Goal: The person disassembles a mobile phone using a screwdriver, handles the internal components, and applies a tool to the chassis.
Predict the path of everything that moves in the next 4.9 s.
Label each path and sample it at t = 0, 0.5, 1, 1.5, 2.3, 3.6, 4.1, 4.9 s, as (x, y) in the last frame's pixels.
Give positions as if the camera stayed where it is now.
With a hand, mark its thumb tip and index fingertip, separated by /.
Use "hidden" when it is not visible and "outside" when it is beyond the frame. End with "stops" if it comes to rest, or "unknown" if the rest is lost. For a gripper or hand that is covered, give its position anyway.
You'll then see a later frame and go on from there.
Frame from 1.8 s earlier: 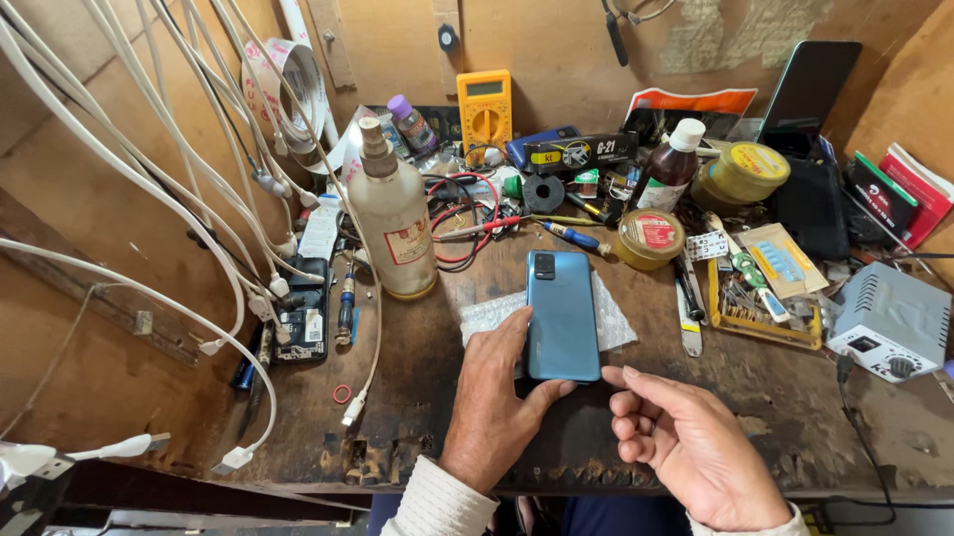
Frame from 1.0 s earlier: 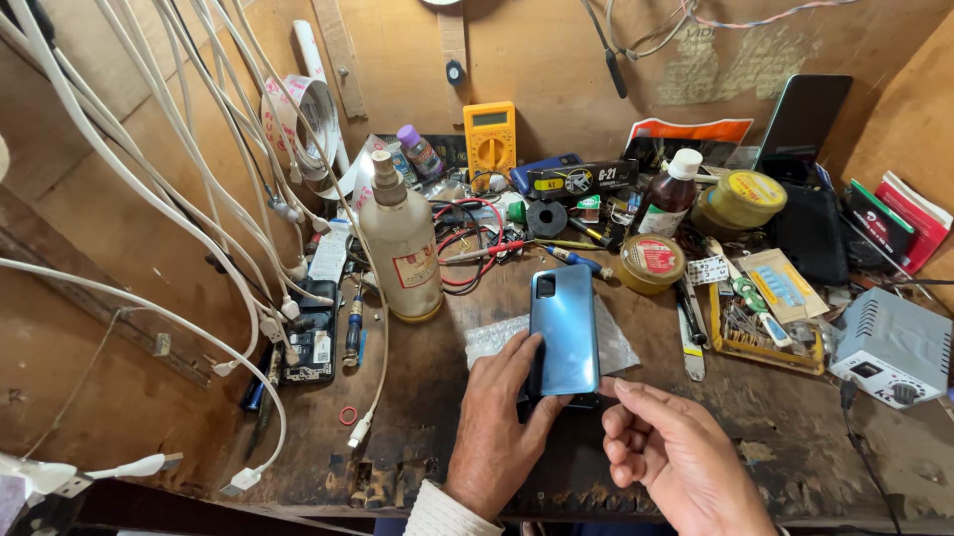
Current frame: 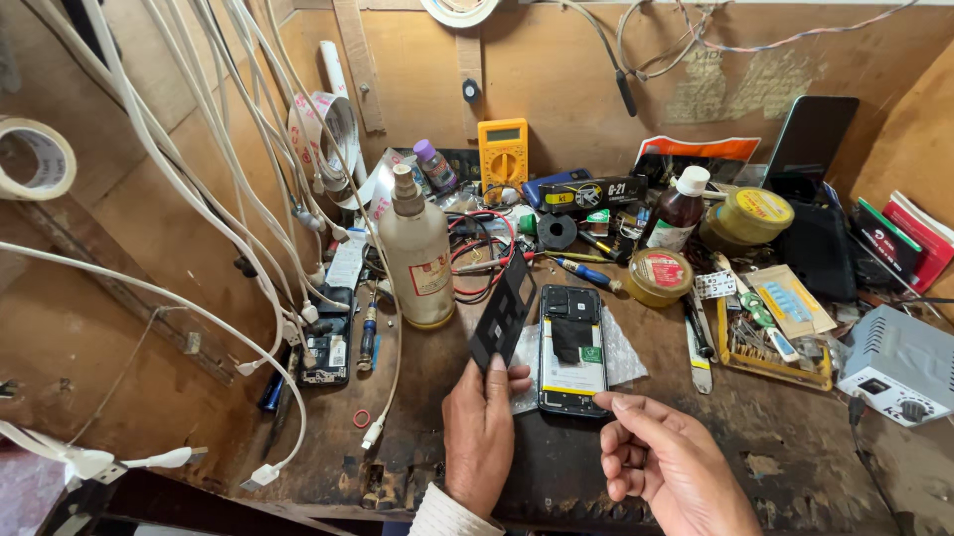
blue phone back cover: (502, 310) (535, 321) (573, 347) (600, 336) (798, 289) (765, 282) stops
left hand: (497, 359)/(512, 362) (517, 401)/(506, 330) (537, 397)/(527, 363) (564, 390)/(554, 353) (546, 389)/(521, 338) (447, 380)/(431, 344) (300, 438)/(259, 395) (614, 402)/(527, 339)
right hand: (626, 401)/(601, 407) (617, 370)/(576, 380) (599, 386)/(585, 380) (621, 376)/(610, 371) (811, 322)/(818, 313) (588, 332)/(598, 324) (508, 363)/(517, 353) (605, 253)/(596, 244)

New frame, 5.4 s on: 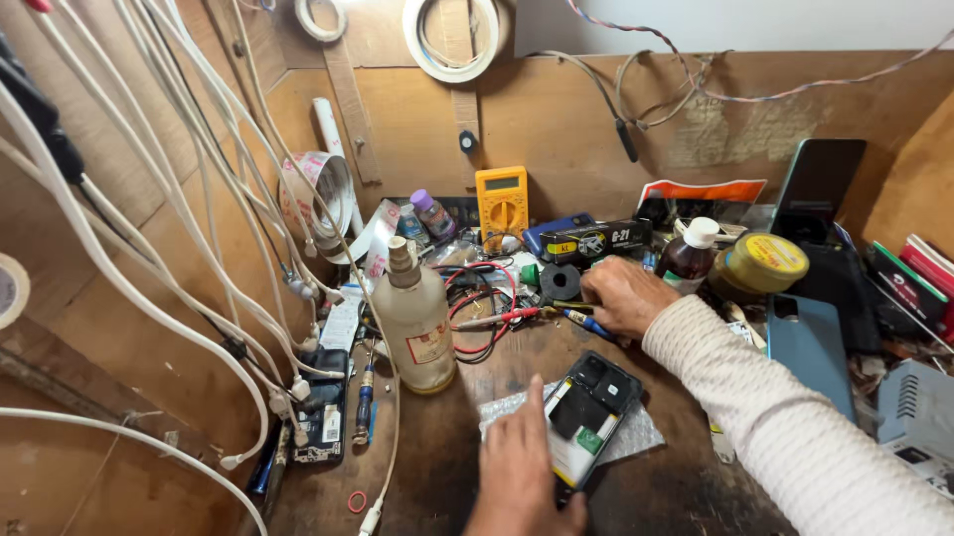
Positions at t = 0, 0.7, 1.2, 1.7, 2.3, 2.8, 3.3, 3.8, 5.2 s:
phone body with exposed battery: (583, 420) (566, 435) (565, 430) (559, 401) (559, 401) (559, 401) (559, 401) (560, 418) (556, 425)
yellow-green screwdriver: (578, 305) (675, 305) (655, 306) (643, 135) hidden hidden (663, 327) (676, 360) (624, 374)
bubble wrap sheet: (574, 424) (586, 466) (565, 480) stops
left hand: (573, 496)/(525, 383) (547, 500)/(494, 398) (580, 489)/(524, 414) unknown
right hand: (596, 306)/(597, 303) (661, 324)/(690, 268) (643, 318)/(686, 250) (636, 158)/(677, 81) (552, 450)/(561, 444) (585, 408)/(587, 383) (657, 320)/(640, 325) (663, 361)/(670, 346) (609, 387)/(640, 332)

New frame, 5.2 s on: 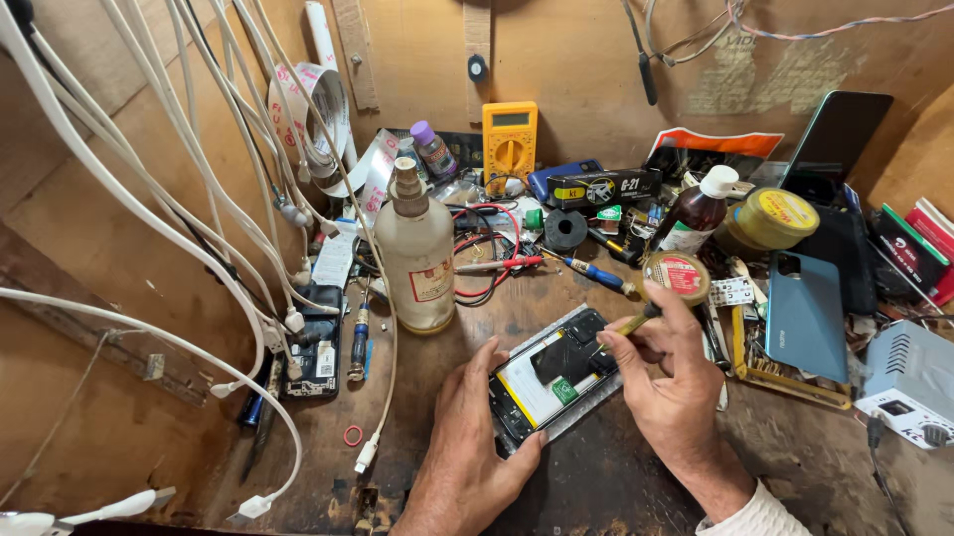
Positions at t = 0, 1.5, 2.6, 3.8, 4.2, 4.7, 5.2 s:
phone body with exposed battery: (552, 375) (558, 374) (568, 355) stops
yellow-green screwdriver: (629, 326) (611, 328) (611, 312) (649, 303) (685, 313) (679, 314) (668, 313)
left hand: (536, 442)/(485, 340) (538, 444)/(488, 344) (530, 402)/(504, 316) stops
right hand: (612, 339)/(652, 284) (611, 319)/(623, 268) (614, 309)/(616, 279) (643, 306)/(674, 246) (683, 314)/(722, 260) (669, 316)/(704, 267) (658, 315)/(688, 266)

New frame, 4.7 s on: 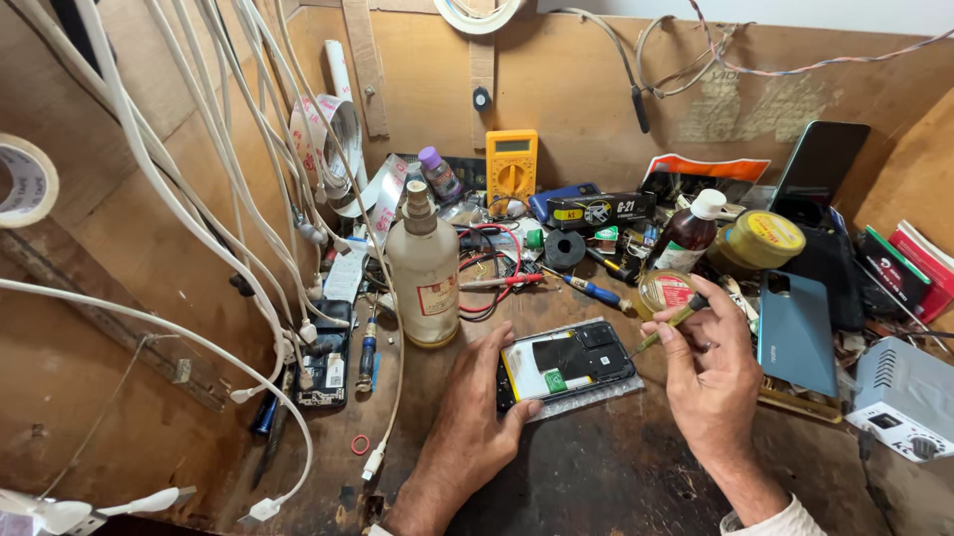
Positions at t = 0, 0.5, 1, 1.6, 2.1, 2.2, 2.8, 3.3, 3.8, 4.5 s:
yellow-green screwdriver: (671, 323) (660, 322) (664, 320) (665, 327) (661, 324) (661, 319) (666, 299) (657, 306) stops
left hand: (533, 406)/(505, 326) (531, 406)/(503, 325) (532, 404)/(506, 325) (533, 407)/(507, 328) (555, 416)/(517, 328) (558, 415)/(520, 328) (547, 390)/(512, 313) stops
right hand: (661, 325)/(692, 279) (651, 325)/(678, 278) (655, 327)/(687, 284) (654, 330)/(686, 286) (652, 325)/(682, 281) (650, 318)/(679, 273) (656, 299)/(694, 253) (643, 309)/(678, 261) (647, 314)/(681, 266) (647, 316)/(678, 272)

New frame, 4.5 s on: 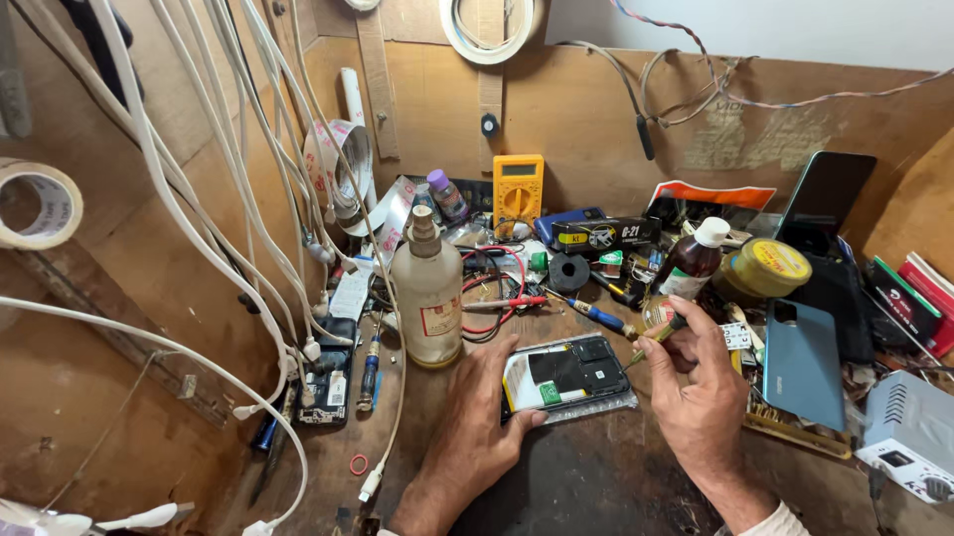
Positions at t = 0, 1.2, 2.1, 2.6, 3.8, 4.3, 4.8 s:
yellow-green screwdriver: (654, 339) (653, 340) (646, 331) (641, 334) (641, 339) (652, 336) (640, 310)
right hand: (647, 344)/(677, 300) (644, 341)/(674, 300) (639, 337)/(656, 289) (643, 328)/(654, 292) (633, 340)/(657, 287) (645, 342)/(678, 282) (634, 312)/(666, 263)

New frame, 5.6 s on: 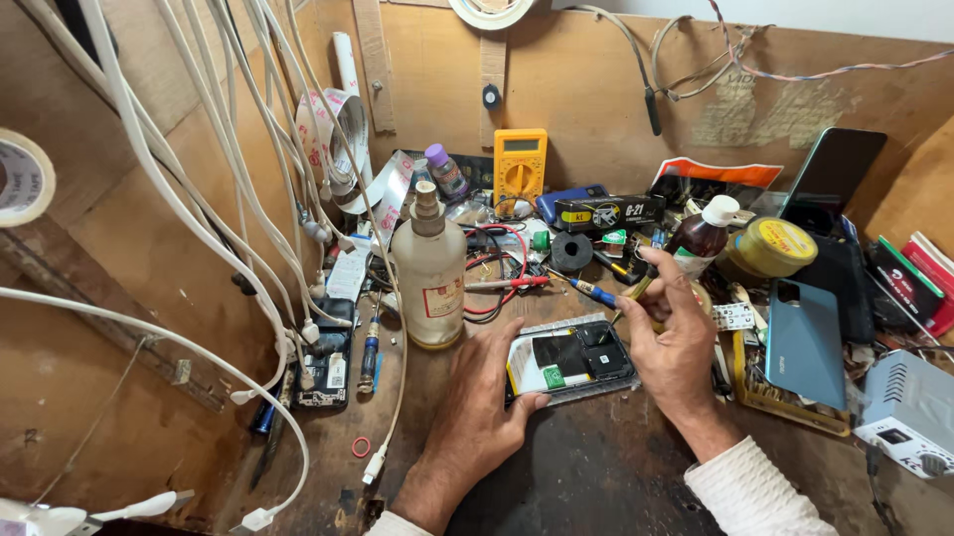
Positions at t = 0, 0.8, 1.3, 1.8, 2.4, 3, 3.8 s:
right hand: (621, 299)/(647, 246) (634, 285)/(646, 241) (629, 287)/(643, 247) (636, 288)/(646, 244) (633, 286)/(643, 242) (636, 294)/(654, 237) (631, 298)/(661, 242)

